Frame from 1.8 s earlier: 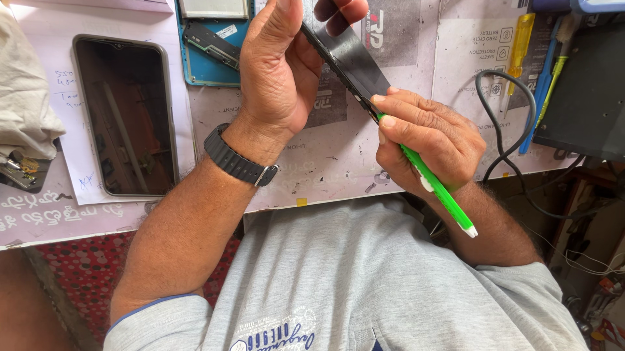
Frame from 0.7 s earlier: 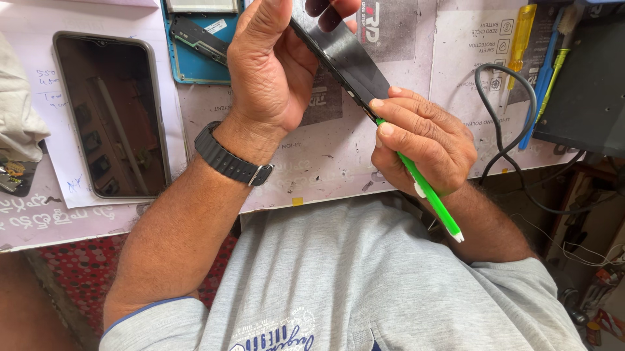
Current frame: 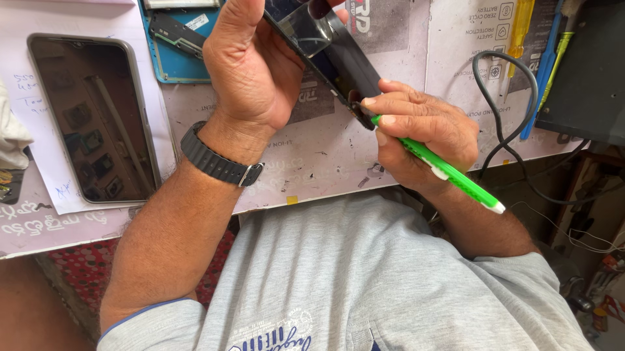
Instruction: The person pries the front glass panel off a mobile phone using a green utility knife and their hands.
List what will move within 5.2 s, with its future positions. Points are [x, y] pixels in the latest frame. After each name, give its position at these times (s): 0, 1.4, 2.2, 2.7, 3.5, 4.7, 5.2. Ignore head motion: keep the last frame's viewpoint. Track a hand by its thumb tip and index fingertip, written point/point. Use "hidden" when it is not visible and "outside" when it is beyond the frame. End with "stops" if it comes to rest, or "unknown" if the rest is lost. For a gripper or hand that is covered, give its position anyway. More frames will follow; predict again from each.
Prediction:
black phone with cracked screen: [327, 51] [324, 73] [338, 68] [336, 63] [352, 71] [335, 66] [341, 72]
green utility knife: [436, 163] [417, 87] [417, 87] [424, 114] [493, 124] [450, 108] [476, 91]
left hand: outside [263, 25]/outside [292, 1]/outside outside outside [323, 16]/outside outside
right hand: [379, 123]/[387, 119] [364, 134]/[370, 116] [362, 143]/[384, 105] [416, 103]/[406, 87] [455, 117]/[470, 90] [402, 92]/[429, 63] [419, 79]/[451, 46]

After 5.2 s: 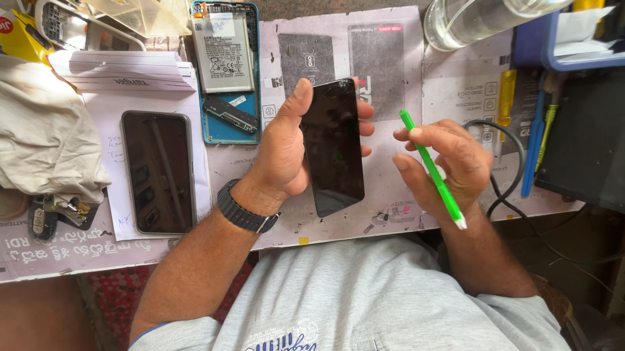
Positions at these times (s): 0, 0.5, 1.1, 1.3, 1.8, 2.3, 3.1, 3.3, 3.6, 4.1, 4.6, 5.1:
black phone with cracked screen: [334, 146] [337, 143] [331, 137] [332, 138] [325, 137] [322, 137] [326, 138] [327, 138] [329, 137] [329, 136] [330, 137] [335, 138]
green utility knife: [431, 166] [442, 165] [398, 192] [383, 193] [380, 185] [374, 184] [378, 192] [379, 192] [376, 196] [372, 202] [374, 199] [454, 171]
left hand: [302, 83]/[357, 89] [291, 77]/[360, 82] [286, 80]/[355, 87] [286, 89]/[349, 86] [282, 89]/[339, 79] [282, 93]/[335, 79] [289, 93]/[338, 83] [290, 93]/[339, 83] [292, 94]/[341, 83] [292, 93]/[341, 83] [293, 94]/[342, 81] [317, 97]/[352, 82]
right hand: [394, 153]/[414, 130] [417, 143]/[423, 125] [374, 181]/[368, 156] [359, 178]/[351, 153] [339, 158]/[335, 144] [332, 156]/[327, 144] [337, 153]/[334, 148] [338, 156]/[337, 151] [337, 157]/[338, 152] [336, 163]/[336, 158] [337, 160]/[339, 156] [407, 146]/[406, 137]

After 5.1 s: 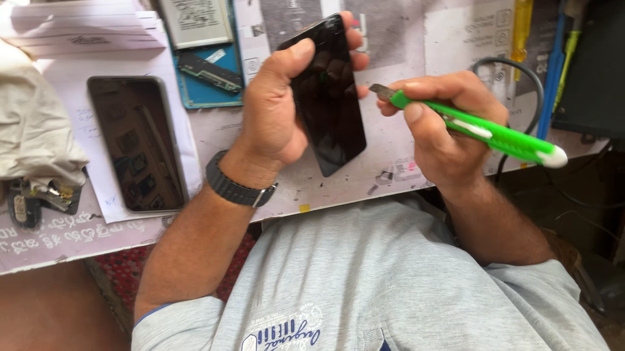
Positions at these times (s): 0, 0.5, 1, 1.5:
black phone with cracked screen: [327, 95] [336, 94] [326, 102] [325, 126]
green utility knife: [472, 126] [473, 121] [453, 138] [456, 148]
left hand: [301, 44]/[345, 23] [335, 70]/[347, 30] [329, 64]/[326, 34] [331, 91]/[332, 64]
right hand: [414, 100]/[412, 88] [422, 96]/[422, 81] [410, 104]/[415, 92] [403, 113]/[413, 103]

